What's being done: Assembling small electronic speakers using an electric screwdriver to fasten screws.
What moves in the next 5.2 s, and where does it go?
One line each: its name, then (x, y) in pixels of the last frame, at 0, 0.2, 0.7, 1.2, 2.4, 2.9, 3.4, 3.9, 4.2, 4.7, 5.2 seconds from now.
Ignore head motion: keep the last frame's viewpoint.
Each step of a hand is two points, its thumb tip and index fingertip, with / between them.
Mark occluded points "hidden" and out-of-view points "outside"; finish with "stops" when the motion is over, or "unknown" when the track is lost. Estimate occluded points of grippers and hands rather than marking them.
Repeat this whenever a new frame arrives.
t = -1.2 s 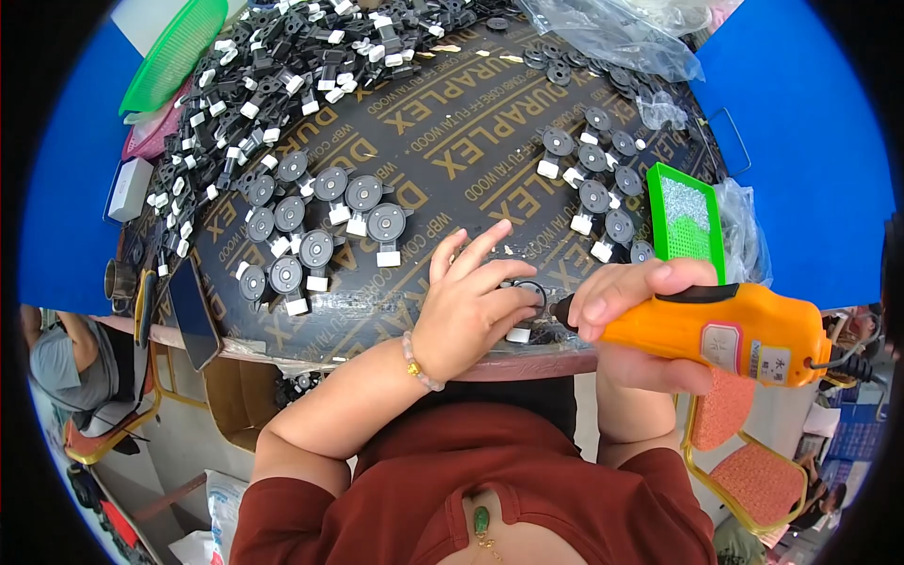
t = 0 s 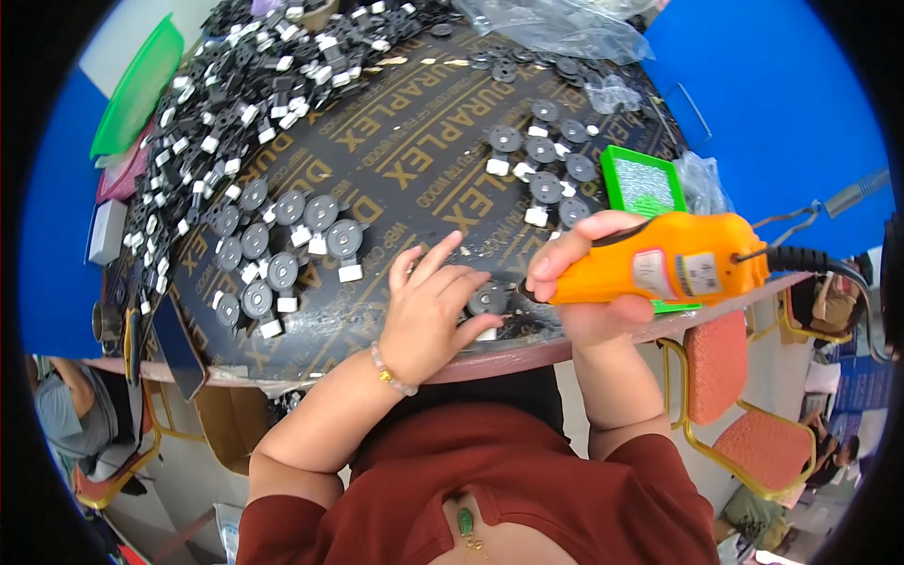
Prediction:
orange electric screwdriver: (657, 264) (744, 260) (745, 272) (754, 315) (715, 273) (758, 299) (749, 276) (749, 284) (755, 288) (688, 310) (660, 297)
round black speaker with white connector: (487, 299) (484, 299) (486, 297) (490, 299) (420, 270) (430, 235) (467, 278) (494, 296) (494, 296) (503, 299) (502, 299)
left hand: (491, 322)/(483, 282) (490, 321)/(482, 279) (490, 324)/(481, 276) (495, 325)/(487, 282) (429, 294)/(414, 257) (425, 286)/(423, 256) (447, 299)/(459, 262) (480, 322)/(483, 270) (484, 323)/(483, 275) (491, 321)/(498, 289) (495, 321)/(495, 290)
right hand: (669, 324)/(592, 219) (735, 286)/(709, 216) (738, 283)/(726, 241) (764, 372)/(743, 257) (726, 320)/(666, 212) (759, 319)/(741, 257) (743, 290)/(724, 243) (743, 298)/(728, 249) (754, 307)/(736, 252) (697, 395)/(643, 259) (674, 379)/(607, 249)

